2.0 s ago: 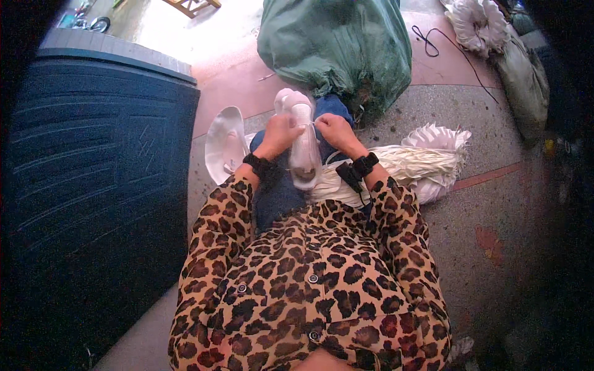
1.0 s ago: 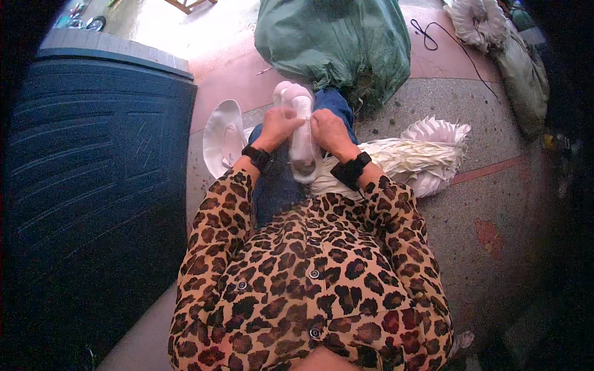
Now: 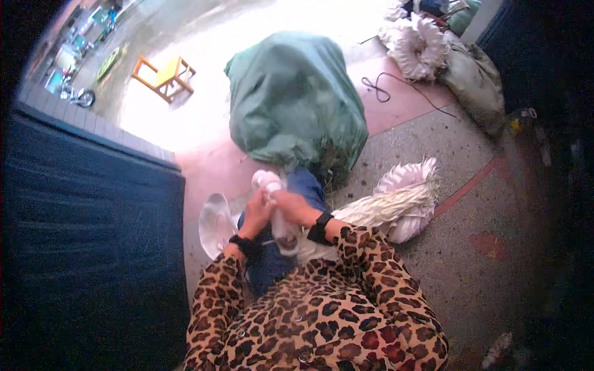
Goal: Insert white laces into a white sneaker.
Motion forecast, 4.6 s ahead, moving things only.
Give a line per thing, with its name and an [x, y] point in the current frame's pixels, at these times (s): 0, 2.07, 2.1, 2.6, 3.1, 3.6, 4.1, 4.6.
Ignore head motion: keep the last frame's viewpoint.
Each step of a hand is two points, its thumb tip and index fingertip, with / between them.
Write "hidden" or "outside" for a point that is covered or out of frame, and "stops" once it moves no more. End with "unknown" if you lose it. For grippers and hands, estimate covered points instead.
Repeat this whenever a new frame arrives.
white shoelace: [271, 198] [286, 195] [286, 196] [282, 197] [282, 197] [282, 199] [283, 198] [284, 194]
left hand: [273, 203]/[267, 194] [277, 204]/[279, 207] [277, 203]/[280, 207] [277, 202]/[277, 203] [265, 201]/[266, 196] [281, 208]/[278, 207] stops
right hand: [278, 205]/[274, 199] [300, 204]/[297, 202] [301, 205]/[299, 204] [289, 199]/[292, 202] [285, 200]/[288, 199] [284, 208]/[289, 206] [282, 204]/[286, 202] [284, 203]/[286, 200]

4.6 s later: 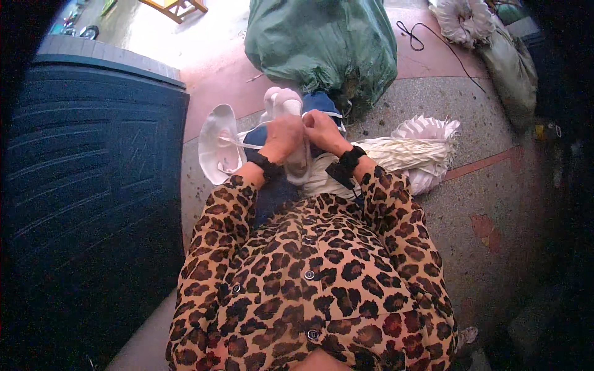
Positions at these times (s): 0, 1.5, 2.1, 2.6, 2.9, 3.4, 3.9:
white shoelace: [303, 117] [284, 116] [290, 122] [284, 127] [294, 123] [298, 117] [285, 116]
left hand: [300, 128]/[294, 127] [279, 123]/[276, 127] [287, 135]/[281, 130] [282, 132]/[279, 132] [288, 147]/[293, 134] [299, 126]/[302, 126] [287, 126]/[289, 127]
right hand: [302, 127]/[304, 124] [292, 117]/[299, 116] [293, 129]/[299, 133] [285, 134]/[289, 132] [306, 152]/[308, 151] [303, 121]/[299, 124] [285, 118]/[280, 122]

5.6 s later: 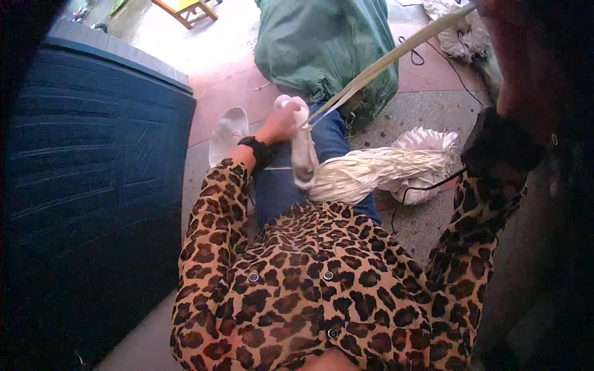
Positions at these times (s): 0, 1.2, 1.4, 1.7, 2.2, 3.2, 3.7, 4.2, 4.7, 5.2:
white shoelace: [357, 83] [362, 82] [354, 78] [363, 89] [350, 95] [304, 130] [303, 131] [303, 132] [302, 133] [323, 129]
left hand: [300, 125]/[297, 110] [317, 125]/[318, 123] [317, 118]/[315, 117] [303, 112]/[307, 108] [333, 111]/[337, 111] [290, 142]/[287, 142] [286, 142]/[284, 142] [291, 139]/[286, 139] [293, 144]/[291, 142] [319, 128]/[320, 114]
right hand: [512, 44]/[508, 41] [511, 68]/[509, 61] [513, 79]/[511, 74] [520, 104]/[519, 99] [520, 126]/[521, 121] [321, 140]/[322, 140] [319, 143]/[319, 139] [320, 139]/[323, 139] [314, 144]/[317, 143] [311, 146]/[308, 138]

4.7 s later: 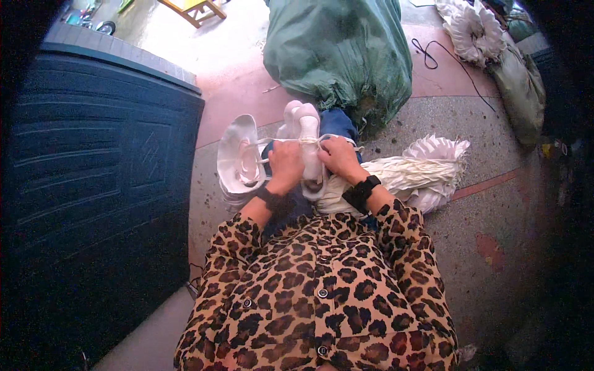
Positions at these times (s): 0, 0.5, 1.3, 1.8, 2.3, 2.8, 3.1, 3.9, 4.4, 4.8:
white shoelace: [310, 140] [332, 136] [353, 141] [317, 145] [305, 139] [296, 137] [299, 137] [306, 138] [347, 125] [335, 142]
left hand: [300, 151]/[298, 148] [327, 134]/[329, 120] [301, 123]/[299, 123] [298, 144]/[289, 145] [289, 138]/[283, 146] [291, 140]/[289, 138] [304, 155]/[289, 138] [304, 152]/[295, 134] [298, 127]/[299, 128] [325, 152]/[329, 145]
right hand: [322, 152]/[325, 150] [319, 154]/[316, 145] [508, 82]/[503, 76] [307, 162]/[308, 161] [308, 149]/[307, 151] [300, 148]/[302, 147] [305, 145]/[308, 144] [306, 153]/[306, 151] unknown

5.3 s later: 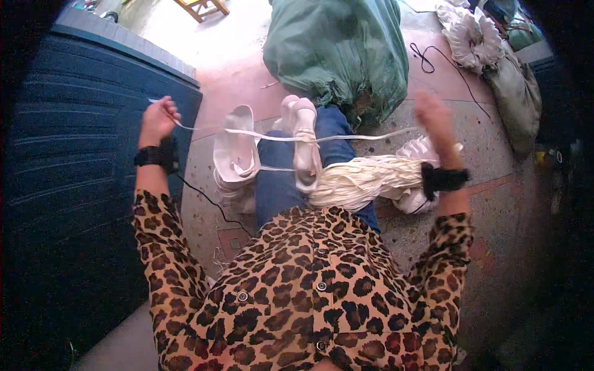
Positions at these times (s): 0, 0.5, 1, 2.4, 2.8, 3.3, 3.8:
white shoelace: [306, 139] [308, 140] [305, 140] [311, 139] [315, 140] [311, 137] [319, 146]
left hand: [170, 96]/[167, 102] [295, 144]/[292, 148] [287, 149]/[285, 155] [299, 152]/[300, 148] [308, 125]/[310, 121] [299, 141]/[297, 139] [303, 150]/[299, 151]
right hand: [417, 106]/[415, 99] [326, 147]/[327, 148] [321, 150]/[320, 149] [322, 150]/[326, 149] [323, 150]/[325, 148] [325, 141]/[323, 140] [339, 140]/[341, 141]

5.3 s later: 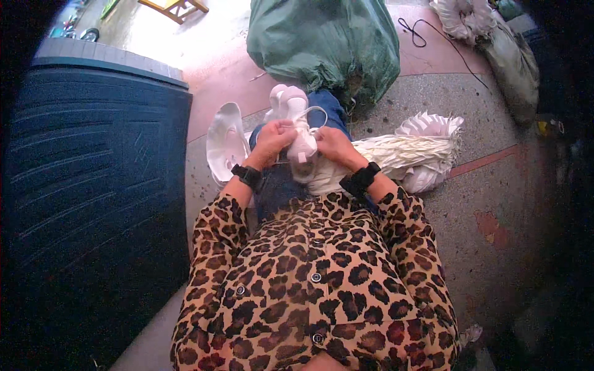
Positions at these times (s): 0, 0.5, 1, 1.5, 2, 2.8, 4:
left hand: [294, 134]/[293, 125] [295, 136]/[293, 125] [291, 136]/[290, 122] [296, 130]/[298, 129] [297, 157]/[303, 148] [297, 161]/[306, 151] [291, 137]/[293, 115]
right hand: [312, 141]/[318, 139] [306, 136]/[311, 135] [312, 123]/[317, 125] [319, 138]/[320, 137] [315, 149]/[319, 143] [309, 136]/[310, 134] [303, 134]/[305, 127]

